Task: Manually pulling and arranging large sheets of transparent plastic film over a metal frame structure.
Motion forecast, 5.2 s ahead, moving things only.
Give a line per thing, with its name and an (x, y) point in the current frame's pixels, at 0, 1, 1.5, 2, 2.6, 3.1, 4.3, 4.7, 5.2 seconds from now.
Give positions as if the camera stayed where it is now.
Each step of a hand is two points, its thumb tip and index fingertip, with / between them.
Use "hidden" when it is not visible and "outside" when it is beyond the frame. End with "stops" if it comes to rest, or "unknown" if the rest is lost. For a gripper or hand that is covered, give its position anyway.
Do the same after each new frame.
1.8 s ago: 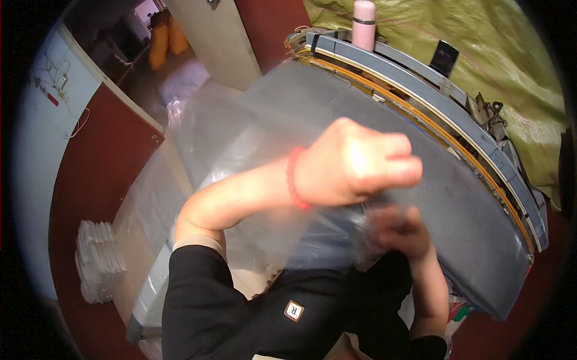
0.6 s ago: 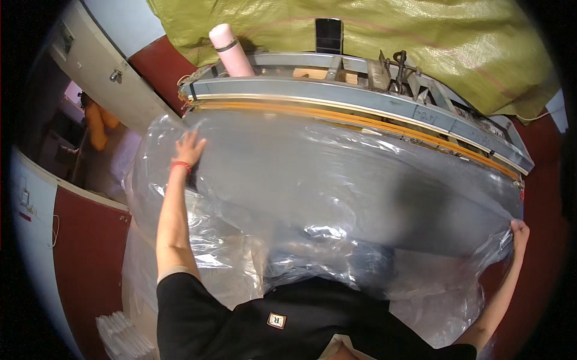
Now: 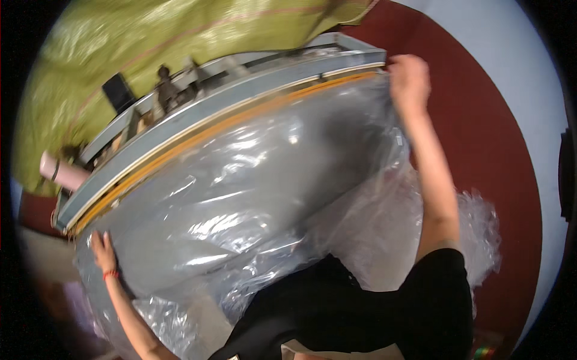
large transparent plastic film sheet: (248, 202) (175, 298) (183, 343) (183, 350) (158, 359) (174, 344) (281, 218) (284, 210) (275, 210)
left hand: (106, 233)/(96, 229) (130, 337)/(124, 336) outside outside unknown
right hand: (397, 77)/(398, 70) (381, 91)/(382, 81) (308, 66)/(312, 46) (301, 81)/(299, 62) (240, 142)/(231, 128) (139, 304)/(118, 274) (413, 169)/(415, 176) (399, 127)/(409, 132) (380, 106)/(388, 108)

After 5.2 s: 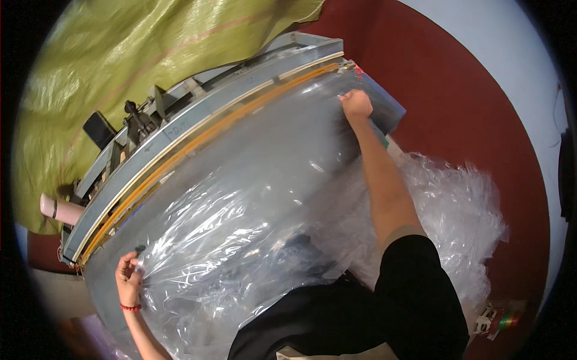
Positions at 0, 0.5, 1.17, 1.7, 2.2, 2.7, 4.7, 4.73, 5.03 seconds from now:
large transparent plastic film sheet: (248, 220) (179, 294) (194, 277) (196, 278) (203, 280) (216, 219) (192, 297) (195, 294) (234, 284)
left hand: (139, 273)/(137, 262) (86, 331)/(85, 330) (120, 295)/(111, 284) (120, 289)/(117, 291) (120, 278)/(114, 278) (90, 262)/(93, 264) (157, 334)/(158, 330) (170, 336)/(172, 332) (163, 347)/(165, 344)
right hand: (340, 97)/(348, 97) (348, 89)/(353, 89) (364, 90)/(368, 89) (375, 92)/(377, 92) (404, 93)/(404, 89) (347, 73)/(348, 73) (157, 211)/(159, 210) (173, 189)/(174, 188) (389, 88)/(388, 88)

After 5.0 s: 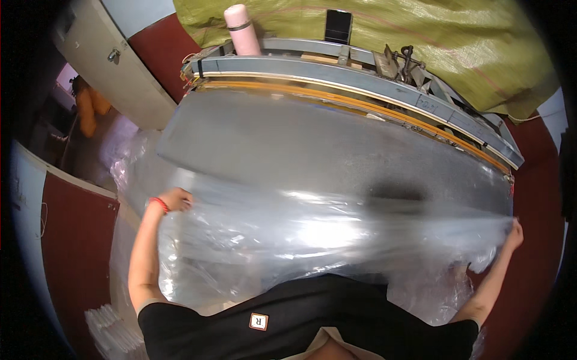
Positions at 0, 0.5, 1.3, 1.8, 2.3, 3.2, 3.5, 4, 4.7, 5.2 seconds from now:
large transparent plastic film sheet: (329, 232) (349, 198) (414, 232) (426, 234) (418, 235) (329, 202) (329, 200) (349, 196) (382, 180) (366, 190)
left hand: (188, 206)/(191, 206) (194, 117)/(187, 112) (463, 225)/(461, 224) (482, 229)/(480, 224) (409, 291)/(420, 292) (265, 144)/(258, 116) (270, 126)/(265, 122) (269, 109)/(269, 108) (227, 85)/(225, 90) (232, 93)/(233, 93)
right hand: (515, 220)/(514, 220) (511, 221)/(511, 226) (508, 217)/(507, 221) (508, 220)/(507, 221) (508, 215)/(507, 219) (510, 217)/(511, 220) (512, 218)/(512, 222) (523, 230)/(521, 228) (500, 169)/(501, 174) (504, 176)/(504, 176)

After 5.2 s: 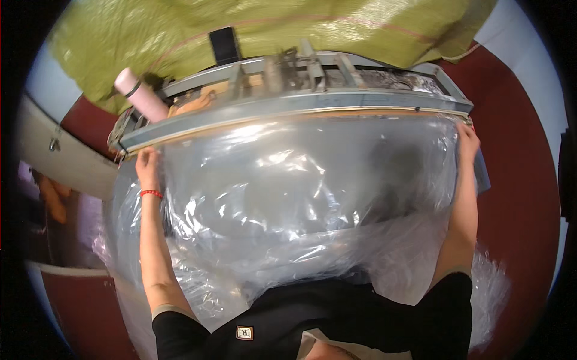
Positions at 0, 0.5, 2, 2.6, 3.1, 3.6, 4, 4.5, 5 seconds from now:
large transparent plastic film sheet: (302, 202) (243, 229) (286, 225) (288, 218) (290, 213) (318, 205) (319, 183) (312, 189) (315, 209)
left hand: (153, 151)/(154, 151) (148, 187)/(147, 184) (208, 227)/(200, 211) (193, 158)/(184, 148) (202, 148)/(187, 145) (156, 136)/(160, 137) (144, 143)/(147, 149) (135, 153)/(139, 150) (155, 165)/(157, 174)
right hand: (460, 124)/(461, 124) (267, 146)/(268, 112) (493, 183)/(493, 184) (492, 184)/(491, 185) (498, 192)/(496, 192) (496, 158)/(492, 156) (454, 118)/(455, 122) (456, 118)/(458, 119) (482, 153)/(482, 155)

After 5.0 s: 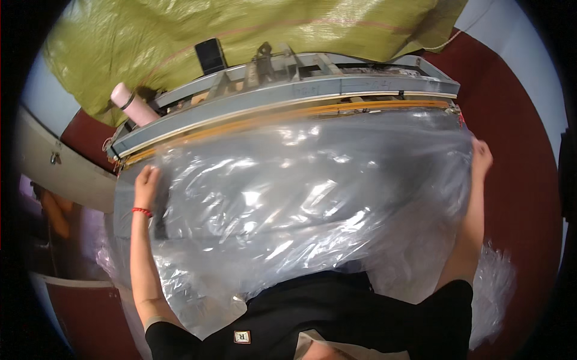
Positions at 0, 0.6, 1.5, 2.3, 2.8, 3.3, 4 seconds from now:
large transparent plastic film sheet: (302, 202) (252, 228) (244, 214) (292, 212) (301, 204) (293, 207) (264, 216)
left hand: (154, 168)/(156, 177) (221, 178)/(219, 178) (259, 266)/(264, 261) (270, 219)/(272, 212) (380, 245)/(388, 226) (343, 289)/(353, 287) (163, 224)/(155, 216)
right hand: (475, 141)/(476, 143) (284, 154)/(276, 127) (403, 111)/(397, 107) (440, 127)/(437, 126) (428, 114)/(420, 120) (430, 116)/(425, 117) (469, 143)/(470, 147)

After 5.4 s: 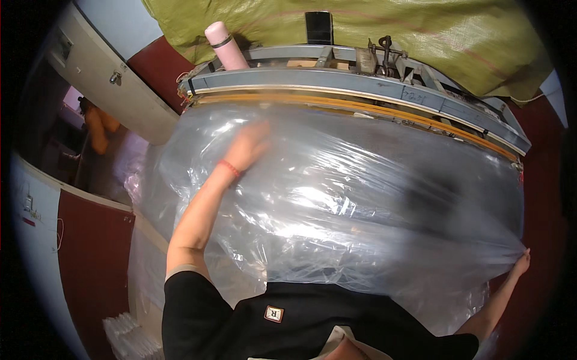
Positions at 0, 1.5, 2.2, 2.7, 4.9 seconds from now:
large transparent plastic film sheet: (334, 207) (369, 181) (305, 184) (338, 205) (386, 240)
left hand: (269, 143)/(269, 126) (200, 102)/(204, 104) (162, 132)/(158, 131) (271, 200)/(267, 170) (356, 147)/(353, 133)
right hand: (529, 248)/(525, 249) (518, 163)/(515, 163) (391, 148)/(394, 147) (506, 239)/(507, 245) (486, 305)/(484, 310)

